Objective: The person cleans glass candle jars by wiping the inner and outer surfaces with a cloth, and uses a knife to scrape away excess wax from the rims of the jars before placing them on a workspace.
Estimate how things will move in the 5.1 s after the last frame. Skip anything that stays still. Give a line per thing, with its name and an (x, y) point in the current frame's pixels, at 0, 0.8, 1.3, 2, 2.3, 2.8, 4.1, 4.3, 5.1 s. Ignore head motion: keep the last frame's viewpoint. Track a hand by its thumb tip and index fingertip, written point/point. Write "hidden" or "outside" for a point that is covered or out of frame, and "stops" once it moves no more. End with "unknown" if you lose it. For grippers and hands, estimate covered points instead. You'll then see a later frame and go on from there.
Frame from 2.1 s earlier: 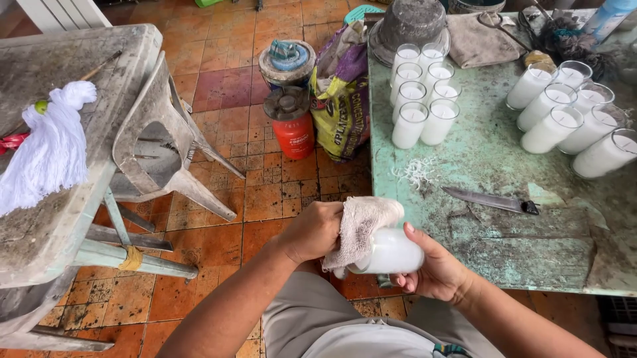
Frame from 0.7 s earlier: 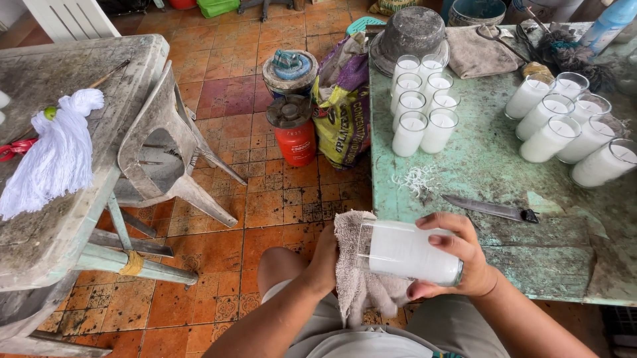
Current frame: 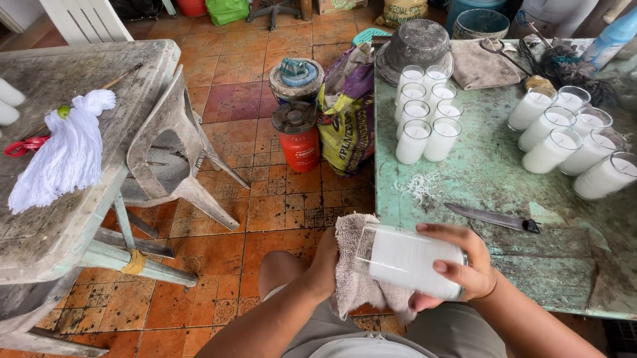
white candle in glass jar: (410, 262) (412, 251) (461, 247) (468, 252) (452, 258) (453, 249) (417, 264) (418, 263) (437, 251)
pale pink cloth: (353, 271) (362, 276) (367, 234) (382, 266) (412, 270) (424, 285) (389, 280) (369, 242) (318, 246)
left hand: (354, 230)/(374, 241) (371, 242)/(383, 232) (409, 249)/(406, 255) (384, 262)/(396, 250) (428, 286)/(423, 267) (412, 280)/(413, 286) (396, 268)/(390, 268) (388, 260)/(407, 250) (302, 208)/(295, 218)
right hand: (416, 313)/(439, 264) (408, 288)/(430, 245) (434, 258)/(465, 221) (453, 257)/(473, 228) (436, 263)/(451, 231) (456, 248)/(445, 228) (399, 280)/(405, 237) (410, 281)/(409, 236) (416, 276)/(431, 224)

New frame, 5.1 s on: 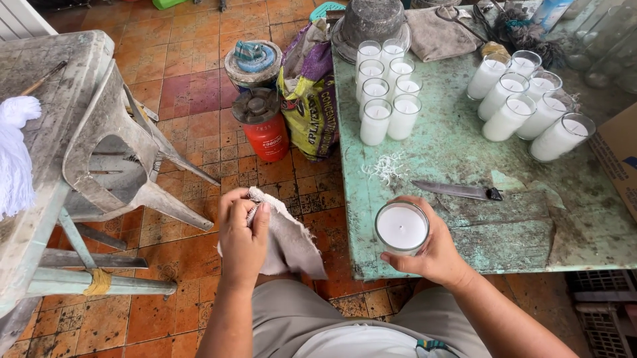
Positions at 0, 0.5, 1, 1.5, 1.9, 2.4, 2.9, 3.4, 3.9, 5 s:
white candle in glass jar: (402, 229) (392, 234) (379, 249) (379, 247) (378, 240) (379, 240) (379, 244) (374, 235) (375, 243) (377, 234)
pale pink cloth: (284, 239) (325, 240) (331, 206) (334, 212) (334, 232) (352, 236) (325, 214) (333, 235) (332, 203) (352, 234)
left hand: (263, 202)/(256, 213) (339, 203)/(343, 179) (392, 232)/(398, 233) (388, 232)/(387, 225) (343, 211)/(335, 169) (377, 221)/(381, 220) (385, 230)/(382, 225) (342, 203)/(337, 204) (382, 235)/(383, 231) (374, 216)/(381, 214)
right hand: (383, 257)/(394, 203) (369, 261)/(387, 212) (372, 262)/(376, 226) (368, 266)/(366, 240) (359, 256)/(380, 215) (383, 267)/(360, 222) (364, 262)/(365, 228) (367, 255)/(381, 209) (374, 266)/(358, 229) (370, 271)/(354, 217)

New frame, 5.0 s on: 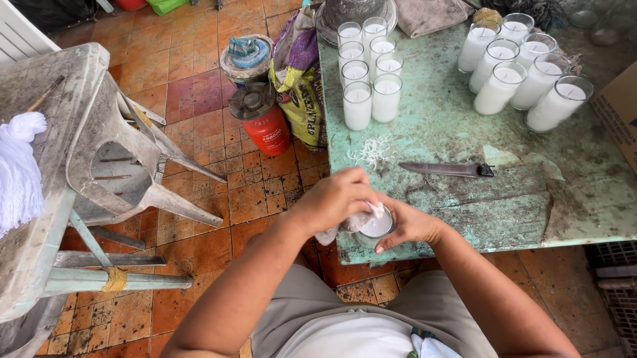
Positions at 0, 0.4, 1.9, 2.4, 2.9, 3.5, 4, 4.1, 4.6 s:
white candle in glass jar: (375, 223) (377, 222) (399, 13) (430, 15) stops
pale pink cloth: (348, 225) (317, 213) hidden hidden (336, 216) (292, 198) (302, 214) (314, 204) (424, 219)
right hand: (372, 260)/(353, 207) (352, 245)/(362, 203) (396, 56)/(422, 32) (402, 55)/(431, 15) (337, 244)/(319, 195) (325, 173)/(328, 169) (362, 159)/(356, 132) (395, 189)/(375, 158) (476, 186)/(478, 183)

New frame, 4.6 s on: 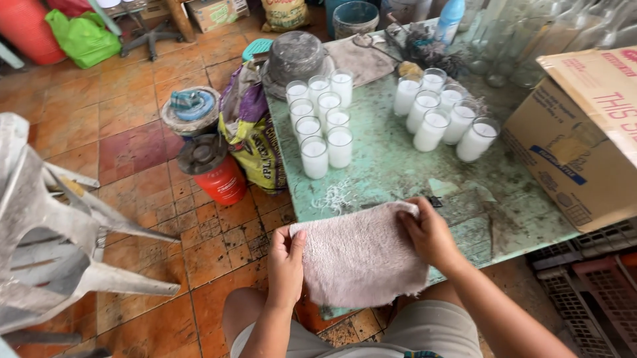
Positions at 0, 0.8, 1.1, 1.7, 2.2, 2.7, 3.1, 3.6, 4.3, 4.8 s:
white candle in glass jar: (431, 130) (424, 132) (433, 154) (373, 235) (380, 231) (361, 226) (359, 230) (356, 232) (352, 233) (351, 234)
knife with black stub handle: (430, 202) (430, 202) (397, 202) (382, 150) (255, 244) (291, 230) (307, 253) (307, 252) (309, 257) (311, 257)
left hand: (300, 233)/(301, 234) (384, 290)/(378, 253) (375, 218)/(372, 219) (376, 162)/(372, 158) (255, 235)/(251, 233) (295, 221)/(310, 215) (326, 237)/(329, 230) (320, 234)/(328, 227) (322, 237)/(330, 228) (326, 237)/(334, 229)
right hand: (401, 214)/(403, 210) (410, 129)/(439, 128) (423, 153)/(452, 147) (353, 253)/(382, 208) (364, 250)/(378, 208) (347, 241)/(369, 198) (337, 243)/(362, 214) (338, 242)/(361, 212) (337, 240)/(356, 215) (335, 242)/(355, 217)

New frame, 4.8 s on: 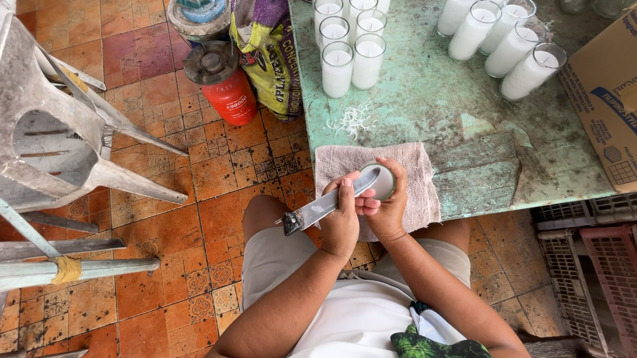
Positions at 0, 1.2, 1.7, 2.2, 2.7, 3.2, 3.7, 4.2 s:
knife with black stub handle: (331, 202) (339, 202) (344, 204) (344, 208) (344, 198) (360, 163) (321, 155) (347, 142)
left hand: (347, 182)/(357, 174) (359, 185)/(366, 178) (365, 189)/(372, 182) (369, 193)/(375, 187) (368, 196)/(374, 194) (372, 184)/(373, 191) (353, 154)/(358, 143) (379, 158)/(381, 150)
right hand: (355, 188)/(382, 164) (354, 198)/(377, 163) (359, 209)/(372, 167) (362, 213)/(364, 171) (365, 215)/(361, 177) (365, 216)/(358, 176) (372, 185)/(373, 139) (398, 162)/(396, 159)

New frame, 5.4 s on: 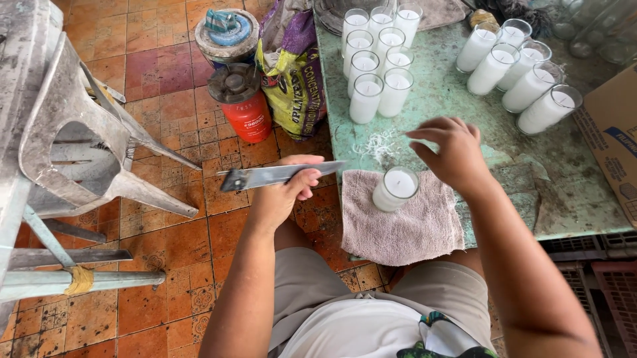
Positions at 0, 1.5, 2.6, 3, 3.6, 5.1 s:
knife with black stub handle: (283, 174) (339, 200) (352, 199) (353, 211) stops
left hand: (319, 174)/(317, 160) (355, 200)/(350, 183) (359, 189)/(366, 182) (359, 201)/(367, 190) (362, 203)/(373, 192) (365, 206)/(375, 197)
right hand: (415, 146)/(410, 135) (375, 210)/(415, 167) (371, 201)/(405, 174) (369, 203)/(402, 175) (366, 205)/(398, 177) (372, 222)/(387, 179)

